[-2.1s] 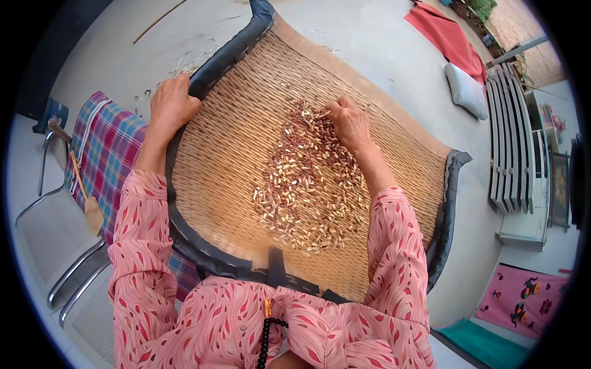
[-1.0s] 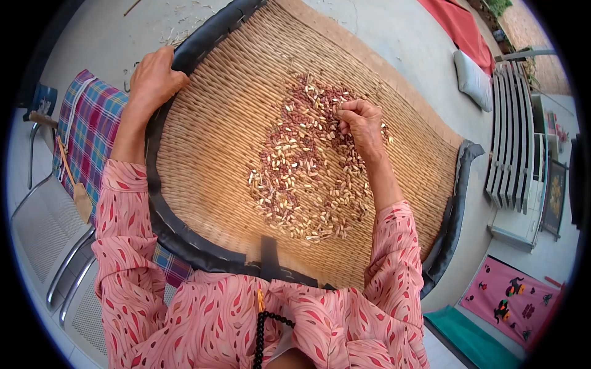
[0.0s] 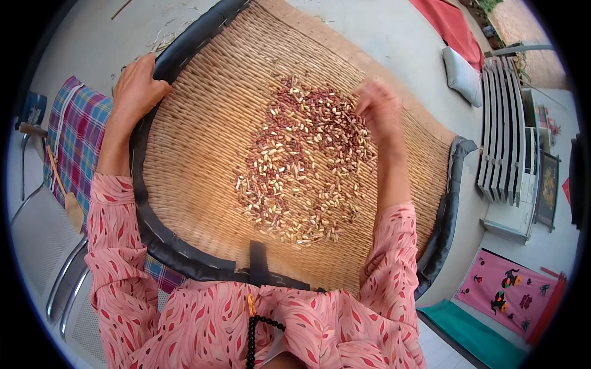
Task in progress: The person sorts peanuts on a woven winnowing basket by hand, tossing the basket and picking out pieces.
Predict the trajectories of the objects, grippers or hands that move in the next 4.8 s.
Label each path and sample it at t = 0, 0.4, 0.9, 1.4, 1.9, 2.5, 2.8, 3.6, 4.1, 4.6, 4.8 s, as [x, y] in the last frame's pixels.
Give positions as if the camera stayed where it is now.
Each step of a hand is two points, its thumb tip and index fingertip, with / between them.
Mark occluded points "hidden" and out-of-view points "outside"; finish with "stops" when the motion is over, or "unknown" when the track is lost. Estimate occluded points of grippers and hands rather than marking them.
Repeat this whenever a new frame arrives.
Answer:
woven winnowing basket with black rim: [279, 155] [282, 154] [284, 152] [281, 155] [276, 157] [274, 158] [270, 156] [266, 155] [265, 157] [267, 157] [271, 157]
right hand: [365, 90]/[364, 89] [366, 96]/[369, 100] [374, 79]/[375, 83] [397, 66]/[396, 66] [339, 106]/[339, 105] [326, 71]/[331, 79] [295, 84]/[303, 90] [292, 96]/[298, 102] [297, 72]/[300, 79] [293, 74]/[301, 79] [298, 73]/[303, 81]

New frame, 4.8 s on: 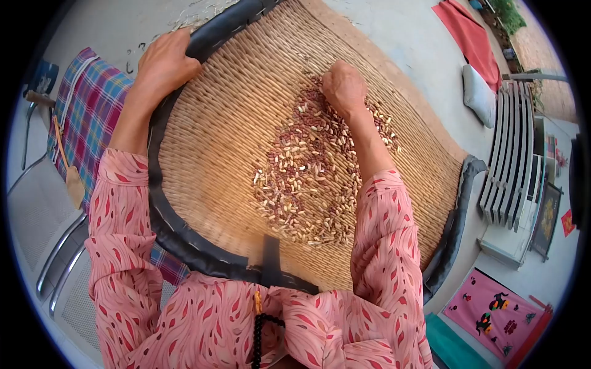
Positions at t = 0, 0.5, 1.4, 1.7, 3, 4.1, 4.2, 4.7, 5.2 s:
woven winnowing basket with black rim: [295, 155] [304, 155] stops
right hand: [331, 73]/[334, 81] [427, 112]/[423, 117] [386, 147]/[388, 153] [384, 157]/[386, 161] [379, 162]/[378, 161] [399, 168]/[396, 163] [397, 168]/[395, 167] [389, 172]/[389, 172] [388, 173]/[386, 176]

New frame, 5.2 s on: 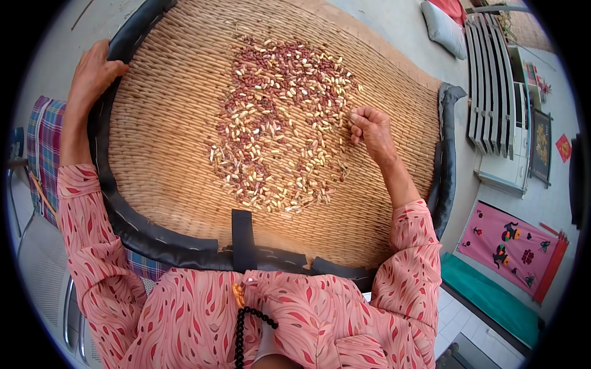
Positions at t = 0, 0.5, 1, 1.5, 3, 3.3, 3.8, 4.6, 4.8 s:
right hand: [351, 113]/[350, 117] [349, 116]/[347, 120] [348, 122]/[343, 122] [350, 116]/[348, 115] [294, 111]/[292, 107] [297, 118]/[292, 116] [307, 117]/[306, 110] [312, 114]/[307, 118] [416, 63]/[408, 64]

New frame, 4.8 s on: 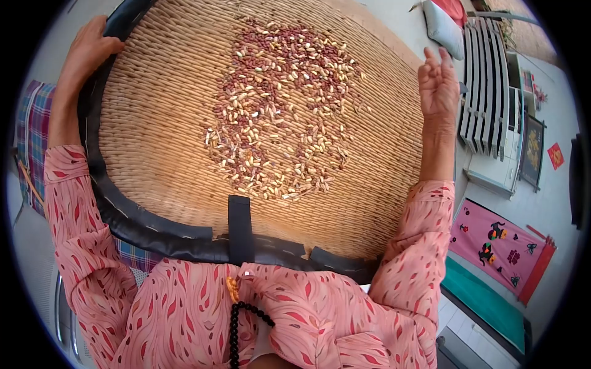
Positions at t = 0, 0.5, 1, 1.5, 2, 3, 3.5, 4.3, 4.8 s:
left hand: [114, 42]/[108, 29] [115, 34]/[107, 21] [114, 35]/[107, 22] [115, 30]/[107, 23] [114, 30]/[108, 18] [117, 32]/[115, 19] [121, 33]/[118, 23] [120, 35]/[116, 21] [120, 40]/[111, 25]
right hand: [423, 57]/[414, 57] [360, 110]/[363, 112] [417, 84]/[412, 86] [336, 154]/[344, 153] [342, 148]/[347, 147] [346, 162]/[350, 161] [339, 178]/[339, 175] [319, 190]/[325, 186] [341, 155]/[342, 139]

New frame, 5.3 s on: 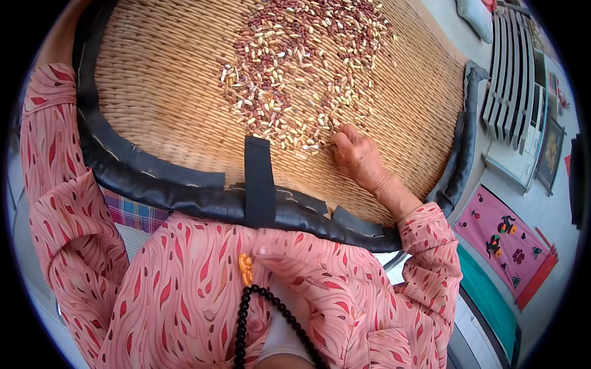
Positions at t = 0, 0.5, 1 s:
right hand: [335, 149]/[337, 144] [418, 78]/[412, 74] [315, 159]/[310, 150]

